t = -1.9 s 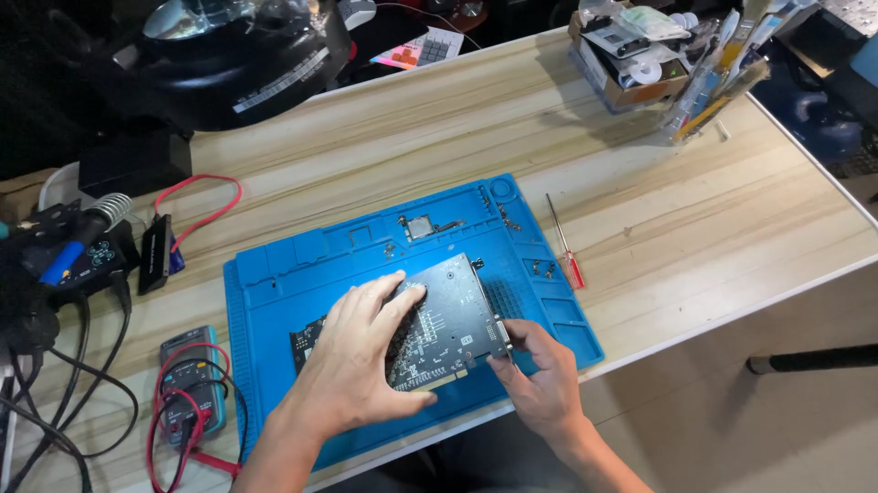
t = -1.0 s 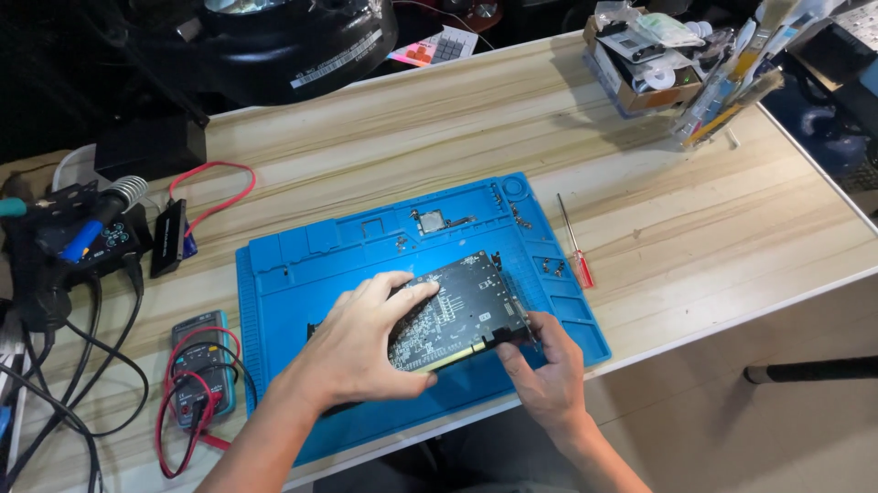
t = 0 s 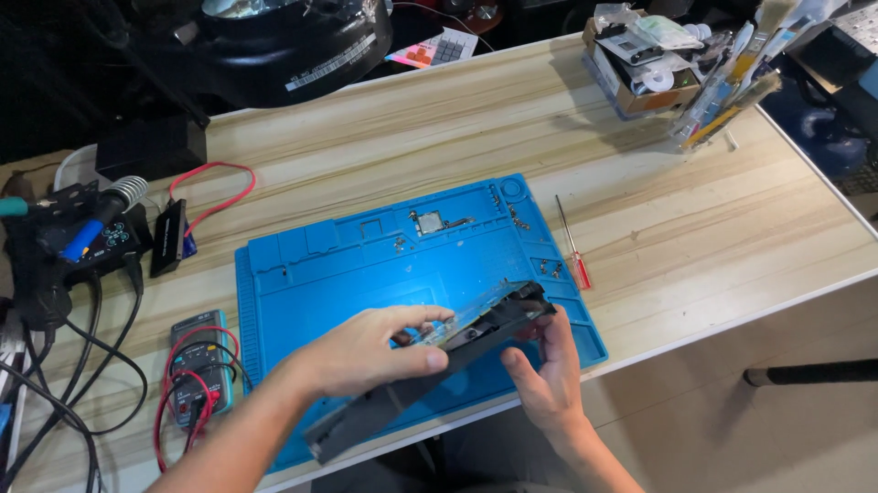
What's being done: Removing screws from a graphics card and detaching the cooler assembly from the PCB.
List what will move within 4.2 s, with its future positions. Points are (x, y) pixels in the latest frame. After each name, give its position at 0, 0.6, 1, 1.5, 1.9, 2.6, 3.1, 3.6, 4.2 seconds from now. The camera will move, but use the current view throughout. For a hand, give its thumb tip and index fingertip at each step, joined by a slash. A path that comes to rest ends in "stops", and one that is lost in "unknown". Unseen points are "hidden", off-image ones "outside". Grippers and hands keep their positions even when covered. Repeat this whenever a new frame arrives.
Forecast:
black graphics card: (432, 367) (454, 345) (441, 350) (433, 318) (415, 287) (394, 281) (386, 272) (378, 267) (375, 270)
left hand: (442, 356)/(454, 315) (472, 364)/(448, 283) (446, 359)/(430, 279) (439, 320)/(412, 269) (412, 281)/(384, 247) (374, 256)/(405, 267) (362, 256)/(385, 256) (368, 263)/(344, 245) (374, 271)/(341, 249)
right hand: (509, 352)/(516, 315) (472, 323)/(473, 270) (449, 316)/(446, 268) (447, 287)/(450, 242) (436, 383)/(426, 310) (445, 367)/(418, 318) (453, 372)/(463, 295) (447, 362)/(443, 361) (443, 375)/(455, 377)

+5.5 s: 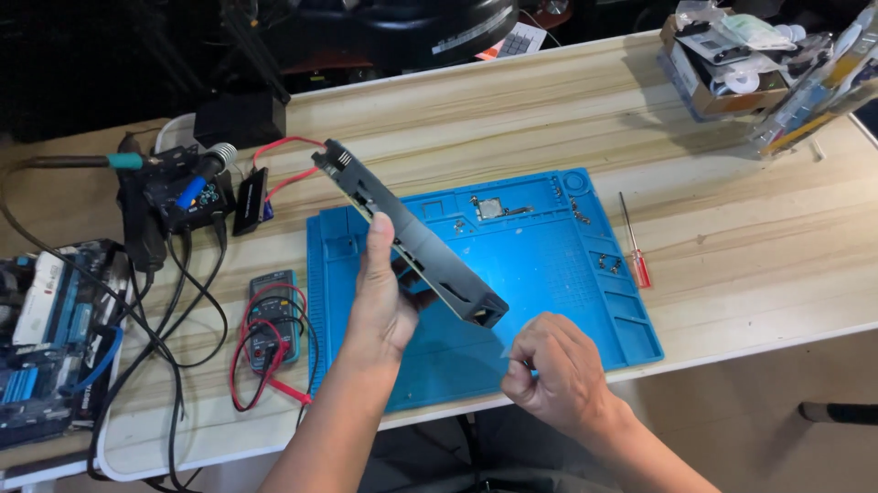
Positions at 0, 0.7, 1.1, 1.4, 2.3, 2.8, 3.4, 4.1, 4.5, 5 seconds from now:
black graphics card: (412, 238) (407, 245) (426, 244) (447, 259) (463, 283) (463, 281) (464, 260) (462, 280) (464, 280) (444, 293)
left hand: (379, 220)/(400, 221) (334, 217)/(409, 228) (390, 232)/(413, 223) (435, 260)/(421, 240) (475, 311)/(438, 247) (479, 317)/(442, 252) (457, 296)/(404, 253) (439, 304)/(421, 263) (443, 299)/(431, 260) (436, 304)/(410, 251)
right hand: (515, 355)/(522, 362) (594, 373)/(616, 391) (573, 394)/(567, 401) (578, 377)/(571, 352) (503, 366)/(482, 297) (501, 377)/(496, 297) (526, 355)/(521, 298) (524, 358)/(500, 317) (514, 368)/(508, 317) (491, 406)/(500, 329)

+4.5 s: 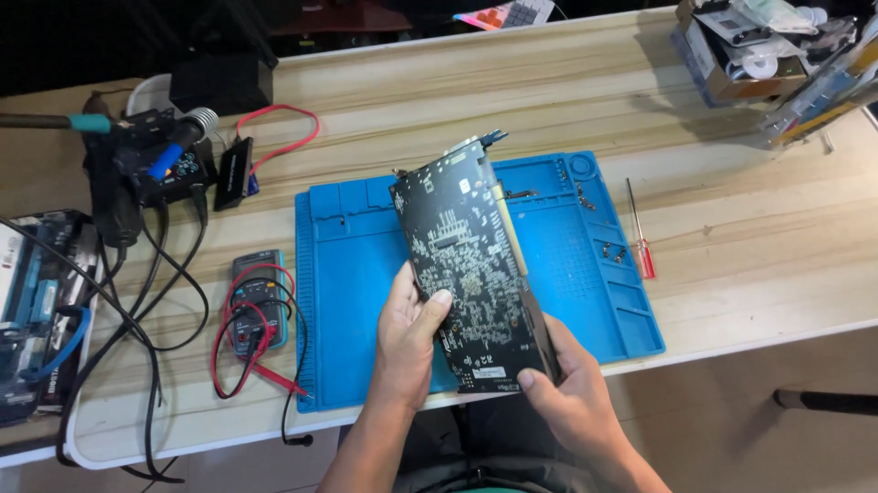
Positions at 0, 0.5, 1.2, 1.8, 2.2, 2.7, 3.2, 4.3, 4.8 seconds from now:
black graphics card: (471, 271) (448, 286) (483, 277) (480, 275) stops
red-handled screwdriver: (641, 231) (641, 231) (641, 231) (641, 231) (647, 227) (677, 222) (662, 289) (529, 319) (528, 319)
left hand: (447, 291)/(432, 248) (443, 299)/(411, 238) (450, 269)/(420, 230) (455, 253)/(434, 220) (455, 260)/(437, 222) (455, 265)/(428, 230) (450, 282)/(451, 258) (516, 339)/(526, 338) (515, 341)/(522, 339)
right hand: (521, 367)/(514, 310) (492, 402)/(503, 323) (527, 375)/(513, 310) (652, 276)/(679, 264) (661, 268)/(670, 285) (701, 268)/(694, 270) (713, 288)/(703, 277) (525, 324)/(534, 309) (526, 322)/(533, 313)

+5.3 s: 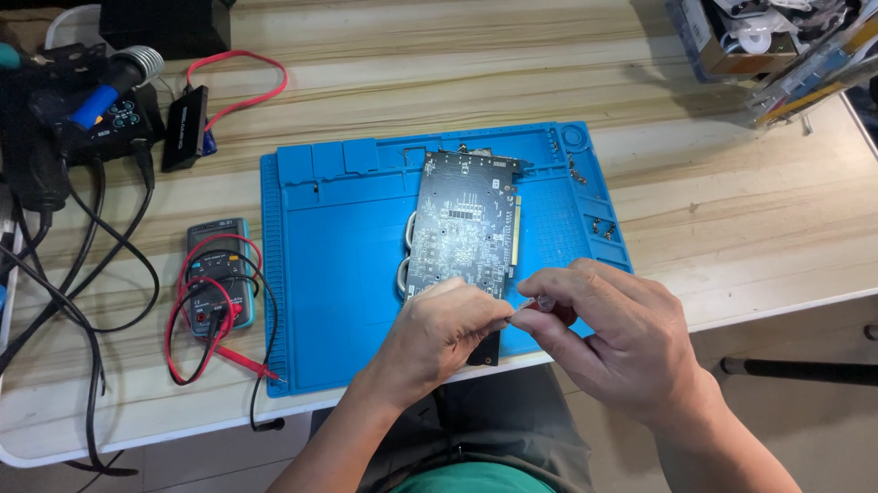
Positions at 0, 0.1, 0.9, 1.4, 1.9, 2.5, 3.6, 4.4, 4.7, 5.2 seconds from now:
red-handled screwdriver: (530, 303) (530, 306) (525, 310) (522, 313) (501, 318) (505, 320) (521, 313) stops
left hand: (507, 324)/(515, 318) (508, 323)/(511, 323) (488, 318)/(481, 345) (507, 322)/(502, 330) (501, 327)/(488, 329) (490, 326)/(491, 326) (491, 325)/(495, 324) (501, 329)/(501, 321) (497, 323)/(493, 321) (497, 329)/(494, 324)
right hand: (519, 313)/(529, 295) (516, 315)/(532, 300) (530, 340)/(499, 346) (557, 312)/(547, 303) (537, 315)/(514, 307) (504, 327)/(518, 311) (531, 305)/(529, 290) (529, 315)/(520, 310) (531, 312)/(511, 301) (521, 322)/(521, 301)

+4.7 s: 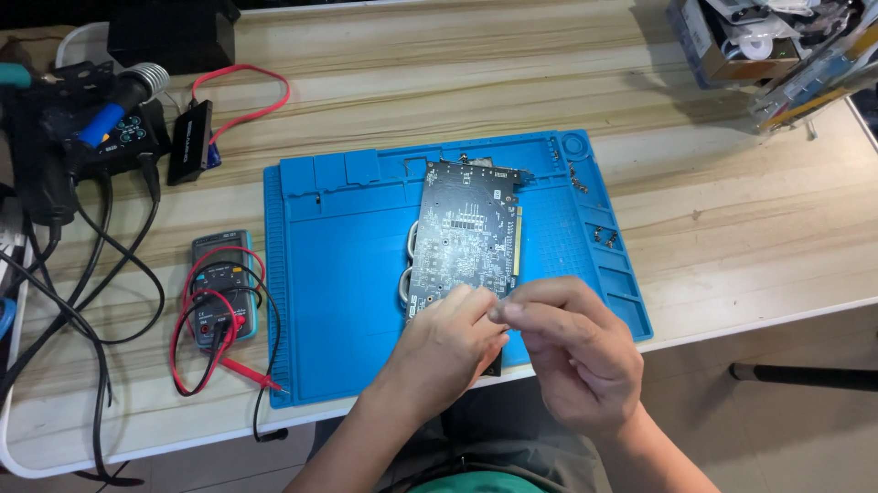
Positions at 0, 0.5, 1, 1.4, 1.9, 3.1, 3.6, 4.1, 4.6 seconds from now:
red-handled screwdriver: (515, 328) (515, 326) (519, 327) (528, 323) (521, 328) hidden hidden (709, 432) (489, 341)
left hand: (498, 332)/(493, 331) (498, 339)/(494, 334) (493, 337)/(505, 329) (488, 338)/(501, 326) (498, 338)/(500, 330) (609, 260)/(600, 259) (609, 269)/(604, 267) (563, 235)/(561, 233) (402, 338)/(409, 325)
right hand: (530, 324)/(509, 313) (519, 334)/(519, 313) (526, 326)/(534, 306) (542, 319)/(536, 298) (540, 323)/(531, 313) (652, 487)/(609, 481) (646, 492)/(615, 465) (713, 452)/(742, 420) (512, 346)/(518, 323)

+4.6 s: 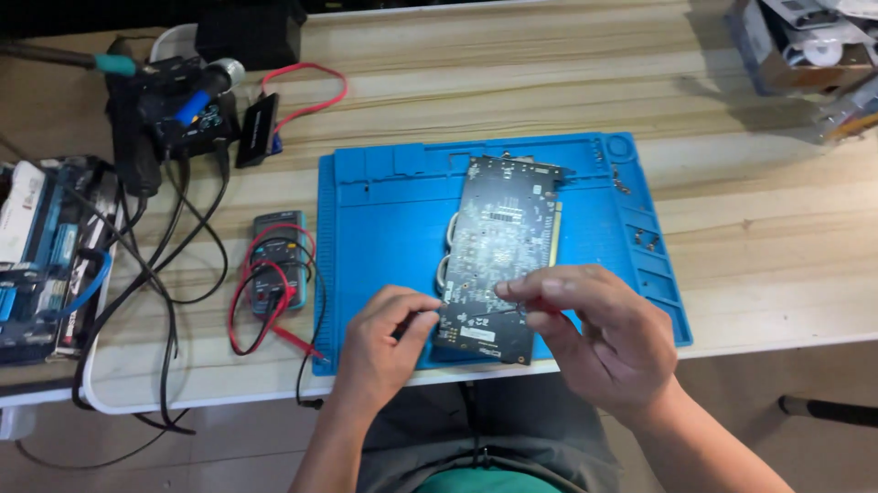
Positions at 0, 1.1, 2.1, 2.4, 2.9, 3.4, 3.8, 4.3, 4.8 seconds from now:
red-handled screwdriver: (519, 310) (444, 289) (425, 289) (419, 289) (420, 292) (417, 317) (417, 311) (421, 306) (430, 290)
left hand: (433, 316)/(441, 305) (435, 320)/(443, 294) (445, 329)/(440, 300) (455, 336)/(438, 300) (434, 319)/(441, 300) stops
right hand: (540, 316)/(548, 292) (456, 289)/(451, 272) (403, 307)/(408, 282) (433, 277)/(408, 273) (431, 276)/(412, 259) (406, 292)/(398, 283) (419, 275)/(391, 272) (420, 284)/(395, 279) (435, 278)/(421, 261)

